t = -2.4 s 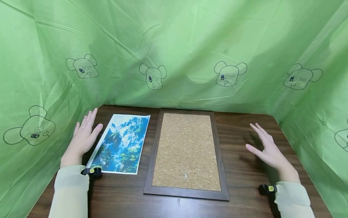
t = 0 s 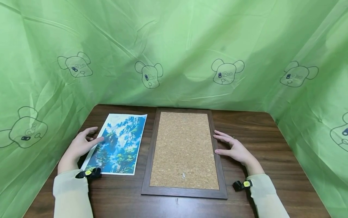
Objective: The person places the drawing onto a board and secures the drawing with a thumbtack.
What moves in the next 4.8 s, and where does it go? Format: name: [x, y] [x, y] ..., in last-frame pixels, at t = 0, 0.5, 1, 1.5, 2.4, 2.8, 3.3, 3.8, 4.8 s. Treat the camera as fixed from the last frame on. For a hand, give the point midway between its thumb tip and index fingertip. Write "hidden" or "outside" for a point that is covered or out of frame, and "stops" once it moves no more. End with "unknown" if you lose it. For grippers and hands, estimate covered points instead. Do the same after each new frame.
blue landscape drawing: [117, 142] [117, 142] [117, 142] [117, 140] [118, 130] [129, 126] [140, 123] [152, 131] [181, 139]
left hand: [97, 133] [101, 137] [99, 137] [98, 135] [95, 123] [106, 121] [118, 120] [131, 125] [161, 133]

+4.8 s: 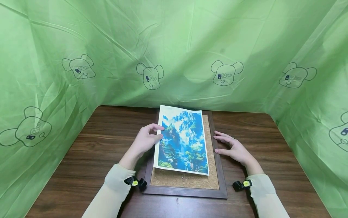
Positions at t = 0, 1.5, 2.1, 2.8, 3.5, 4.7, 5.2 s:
blue landscape drawing: [181, 139] [186, 146] stops
left hand: [162, 133] [163, 139] [163, 140] [164, 142] [165, 148] [166, 149] unknown
right hand: [214, 145] [214, 144] [214, 144] [214, 144] [214, 144] [221, 140] [242, 133]

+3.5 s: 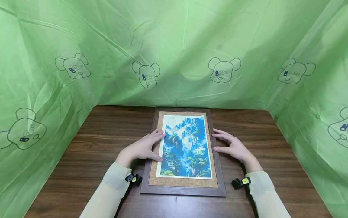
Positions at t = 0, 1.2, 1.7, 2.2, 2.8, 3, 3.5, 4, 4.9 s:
small thumbtack: hidden hidden [233, 135] [233, 135] [232, 134] [234, 134] [235, 134] [234, 134] [201, 113]
right hand: [213, 142] [220, 138] [240, 130] [234, 134] [234, 136] [236, 135] [236, 135] [236, 135] [201, 113]

